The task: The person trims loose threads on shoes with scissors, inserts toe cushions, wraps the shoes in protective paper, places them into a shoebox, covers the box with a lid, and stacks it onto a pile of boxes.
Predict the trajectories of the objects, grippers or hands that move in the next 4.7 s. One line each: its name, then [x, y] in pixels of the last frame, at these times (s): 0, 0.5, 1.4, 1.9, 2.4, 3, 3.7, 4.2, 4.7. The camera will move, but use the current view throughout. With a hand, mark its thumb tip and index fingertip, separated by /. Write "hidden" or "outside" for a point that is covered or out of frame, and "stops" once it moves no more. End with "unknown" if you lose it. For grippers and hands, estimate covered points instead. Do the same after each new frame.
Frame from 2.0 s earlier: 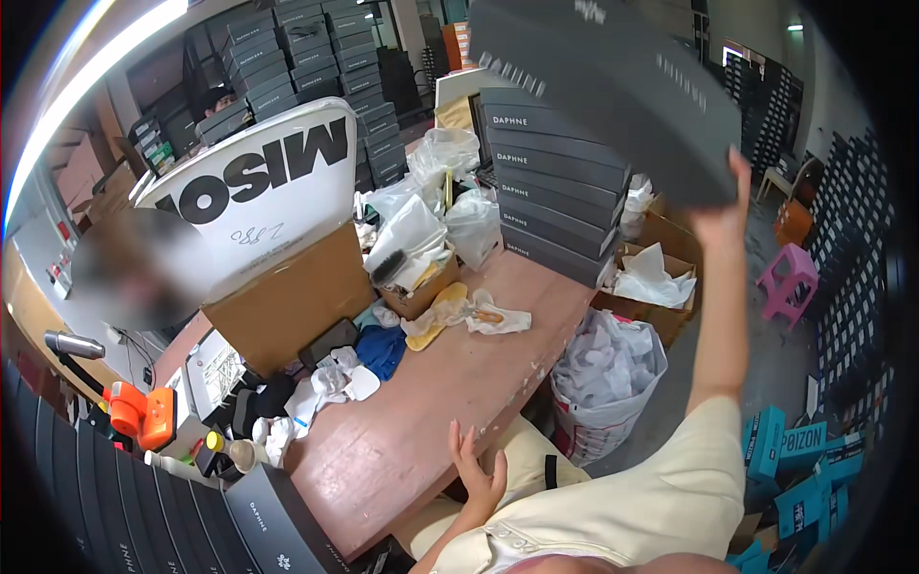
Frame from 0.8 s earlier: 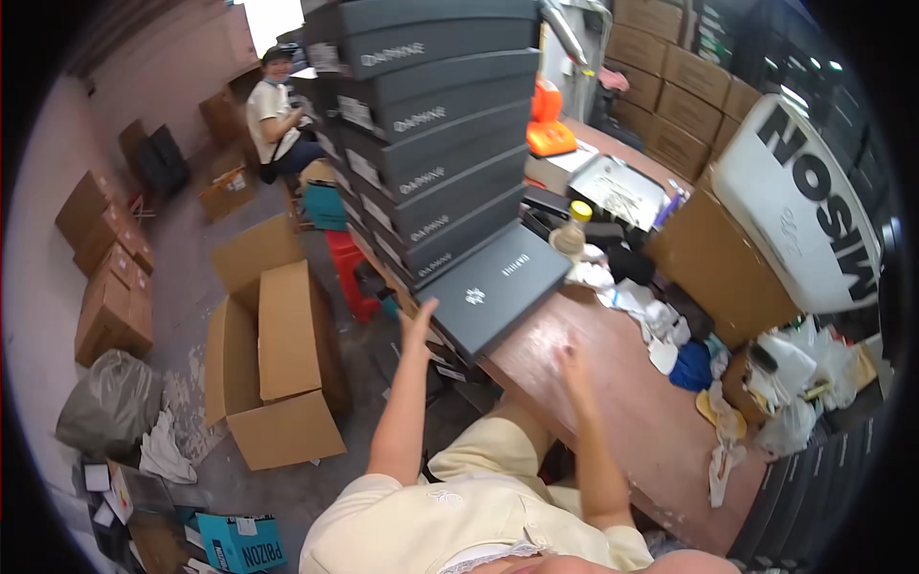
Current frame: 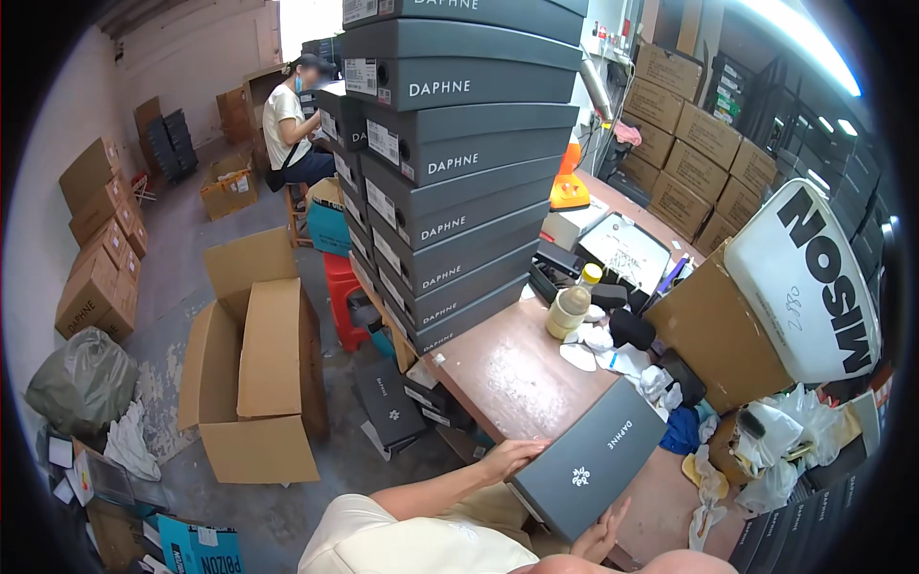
dark gray shoebox lid: [592, 459] [621, 451] [484, 327] [500, 330] stops
dark gray shoebox base: [538, 514] [563, 510] [603, 457] stops
white ribbed foam sheet: hidden hidden [601, 459] [602, 459] [593, 421] [547, 397] stops
white paper tags: hidden hidden hidden hidden [650, 407] [634, 415] [621, 422] [634, 451] [620, 460]
thin white shoe wrapper: hidden hidden hidden hidden [612, 457] [586, 455] [577, 468] [579, 460] [591, 459]
left hand: [538, 444]/[552, 450] [581, 440]/[587, 443] [445, 330]/[432, 311] [552, 446]/[570, 423] [587, 487]/[599, 473] [610, 407]/[607, 401] [610, 415]/[605, 400] [618, 436]/[608, 399] [620, 433]/[625, 382]
right hand: [591, 522]/[622, 501] [651, 513]/[641, 489] [607, 500]/[637, 478] [618, 476]/[627, 473] [664, 422]/[674, 405] [645, 429]/[650, 418] [615, 441]/[624, 438] [629, 449]/[632, 440] [615, 459]/[620, 455]

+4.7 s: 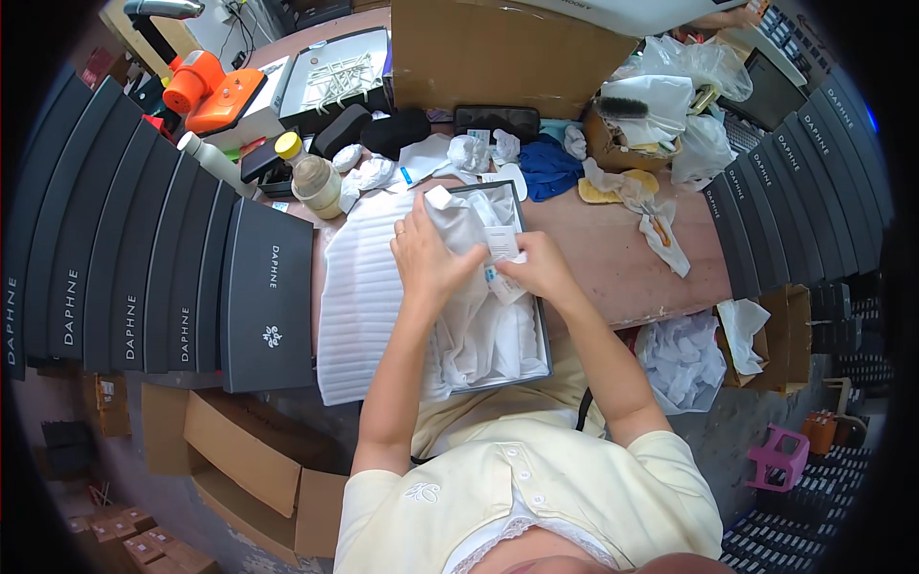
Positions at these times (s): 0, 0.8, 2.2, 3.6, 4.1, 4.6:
white paper tags: [503, 263] [520, 295] hidden hidden hidden hidden
thin white shoe wrapper: [471, 294] [354, 240] [466, 277] [456, 297] [438, 317] [432, 314]
beige slingback heeled shoe: hidden hidden hidden [571, 275] [605, 255] [605, 255]
crumpled white paper wad: hidden hidden hidden [553, 274] [593, 244] [593, 244]
left hand: [471, 246]/[421, 197] [271, 254]/[271, 218] [363, 255]/[380, 219] [519, 272]/[510, 245] [470, 353]/[479, 341] [499, 366]/[488, 353]
right hand: [496, 269]/[499, 256] [520, 299]/[528, 277] [520, 322]/[546, 267] [649, 308]/[650, 264] [508, 301]/[516, 257] [562, 250]/[566, 248]

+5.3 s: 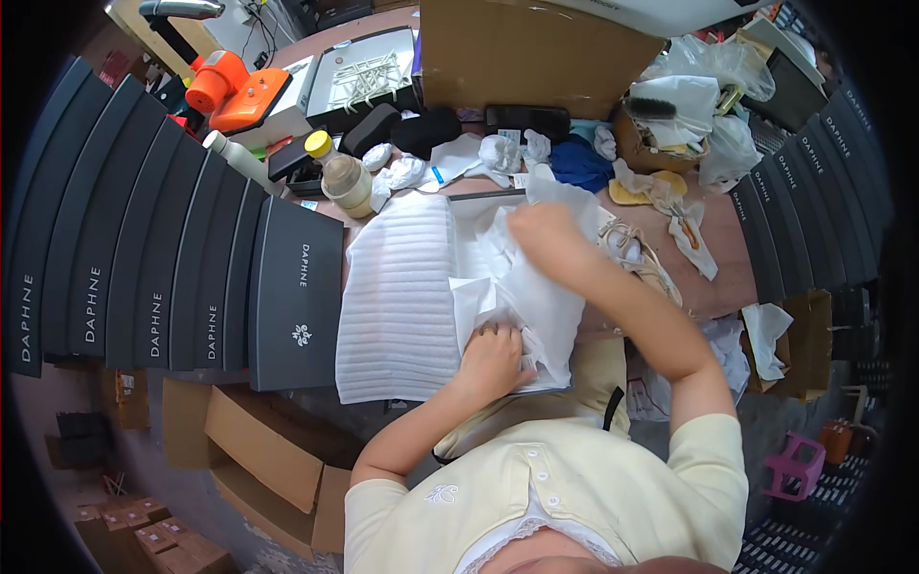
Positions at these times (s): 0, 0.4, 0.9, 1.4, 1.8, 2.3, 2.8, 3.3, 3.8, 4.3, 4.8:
dark gray shoebox base: [500, 280] [503, 301] [404, 280] [415, 262] stops
thin white shoe wrapper: [484, 309] [473, 312] [343, 278] [343, 278] [343, 278] [343, 278] [343, 278] [343, 278] hidden hidden hidden
thin white shoe wrapper: [498, 241] [473, 224] [505, 176] [570, 278] [627, 290] [589, 341] [592, 384] [590, 383] [308, 251] stops
beige slingback heeled shoe: hidden [480, 223] [510, 171] [575, 286] [603, 245] [566, 332] [542, 251] [576, 253] [565, 252] [543, 258] [547, 267]
crumpled white paper wad: hidden hidden hidden hidden hidden hidden [468, 254] [519, 236] [557, 223] [540, 234] [540, 234]
left hand: [530, 374]/[507, 342] [525, 374]/[494, 348] [394, 317]/[335, 265] [541, 259]/[529, 231] [599, 370]/[601, 330] [513, 326]/[532, 282] [446, 245]/[487, 222] [582, 412]/[587, 366] [363, 251]/[354, 258] [512, 358]/[481, 305] [577, 321]/[550, 282]
right hand: [513, 233]/[526, 235] [488, 248]/[500, 226] [605, 189]/[599, 168] [610, 373]/[628, 314] [655, 334]/[651, 324] [680, 322]/[666, 314] [615, 386]/[618, 330] [636, 353]/[624, 306] [563, 303]/[583, 288] [566, 264]/[565, 238] [537, 233]/[536, 219]

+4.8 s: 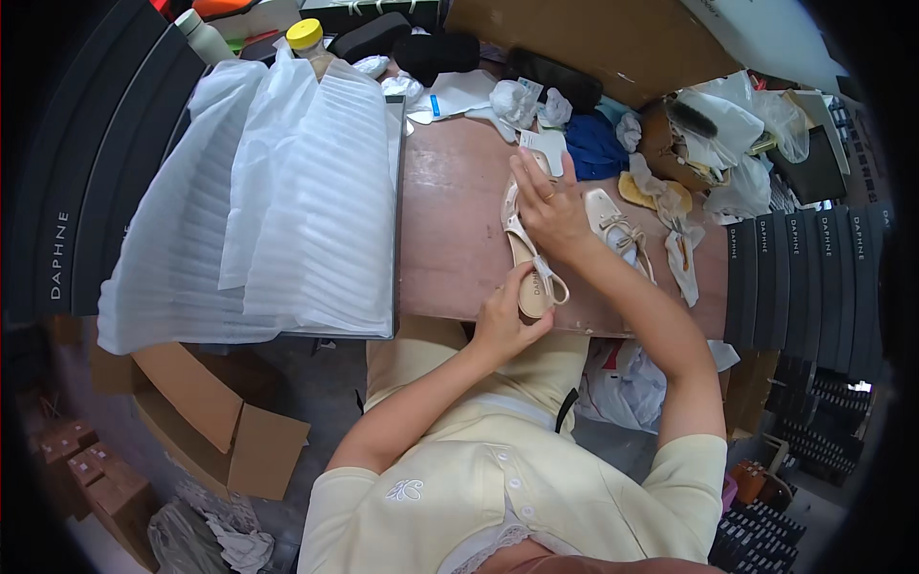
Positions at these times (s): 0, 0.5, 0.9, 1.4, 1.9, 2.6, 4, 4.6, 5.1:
beige slingback heeled shoe: [619, 234] [619, 234] [619, 234] [619, 234] [619, 234] [619, 234] [621, 257] [599, 259] [593, 256]
beige slingback heeled shoe: [531, 244] [533, 232] [531, 230] [527, 232] [534, 234] [533, 217] [537, 230] stops
white winged toe shaper: hidden [579, 169] [506, 140] stops
crumpled white paper wad: [533, 204] [533, 204] [543, 204] [554, 205] [564, 206] [460, 101] stops
crumpled white paper wad: [623, 247] [623, 247] [623, 247] [623, 247] [623, 247] [623, 247] [621, 252] [618, 188] [618, 160]
left hand: [550, 311]/[530, 260] [541, 282]/[534, 251] [543, 284]/[533, 252] [538, 281]/[529, 251] [539, 281]/[534, 250] [534, 282]/[525, 269] [585, 374]/[591, 329] [603, 309]/[581, 267] [603, 307]/[575, 264]
right hand: [528, 201]/[531, 185] [574, 161]/[583, 149] [545, 223]/[544, 217] [538, 213]/[540, 212] [565, 236]/[578, 234] [515, 256]/[539, 233] [642, 278]/[638, 254] [634, 245]/[644, 218] [606, 254]/[609, 239]

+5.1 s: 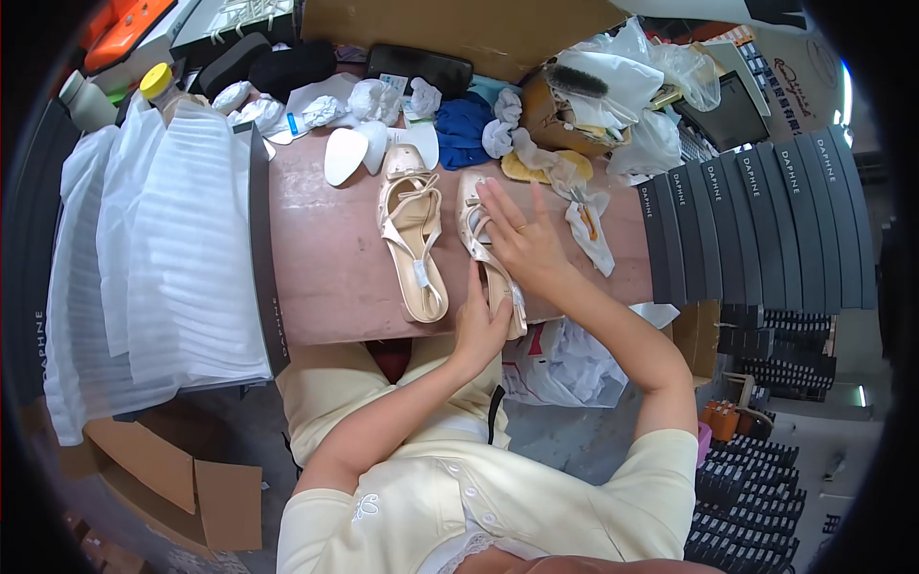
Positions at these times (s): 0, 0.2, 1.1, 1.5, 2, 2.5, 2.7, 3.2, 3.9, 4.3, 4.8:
beige slingback heeled shoe: [485, 247] [489, 250] [503, 236] [491, 236] [481, 243] [474, 232] [470, 226] [488, 246] [473, 302] [436, 413] [529, 310]
beige slingback heeled shoe: [412, 232] [412, 232] [412, 232] [412, 232] [412, 232] [412, 232] [412, 232] [412, 232] [409, 201] [382, 283] [397, 318]
white winged toe shaper: hidden hidden hidden [503, 117] [471, 128] stops
white teardrop toe cushion: hidden hidden hidden [470, 134] [444, 148] stops
left hand: [507, 299]/[468, 259] [507, 299]/[470, 259] [521, 289]/[469, 249] [512, 289]/[461, 249] [507, 302]/[473, 261] [500, 300]/[466, 258] [498, 292]/[481, 265] [393, 346]/[383, 308] [368, 298]/[359, 281] [333, 358]/[333, 333] [364, 408]/[367, 342]
right hand: [498, 242]/[498, 226] [495, 238]/[496, 225] [510, 233]/[511, 230] [527, 206]/[531, 184] [447, 261]/[463, 241] [431, 245]/[458, 212] [446, 265]/[473, 258] [498, 316]/[530, 276] [603, 397]/[579, 318] [606, 429]/[560, 356] [563, 369]/[576, 321]

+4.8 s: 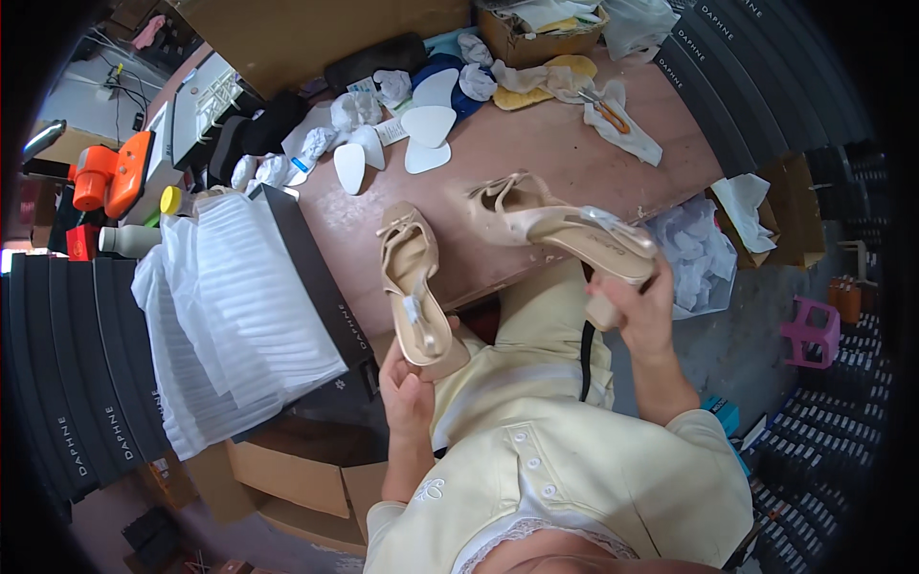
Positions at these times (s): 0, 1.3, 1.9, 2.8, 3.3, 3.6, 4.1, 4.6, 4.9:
beige slingback heeled shoe: [560, 232] [446, 205] [539, 223] [517, 249] [482, 267] [462, 260] [493, 166] [434, 167] [434, 167]
beige slingback heeled shoe: [416, 287] [342, 276] [420, 287] [377, 320] [405, 306] [401, 302] [395, 260] [382, 248] [396, 254]
white teardrop toe cushion: [428, 125] [428, 125] [428, 125] [428, 125] [428, 125] [428, 125] [428, 125] [424, 124] [383, 258]
left hand: [418, 374]/[419, 316] [309, 357]/[336, 299] [496, 358]/[477, 345] [417, 356]/[427, 375] [440, 350]/[439, 382] [427, 340]/[441, 369] [410, 294]/[416, 306] [481, 290]/[417, 253] [485, 332]/[444, 287]
right hand: [604, 285]/[610, 227] [585, 275]/[579, 182] [638, 258]/[649, 219] [580, 313]/[535, 322] [556, 342]/[502, 330] [552, 339]/[516, 300] [547, 230]/[570, 184] [441, 132]/[461, 116] [424, 282]/[421, 271]

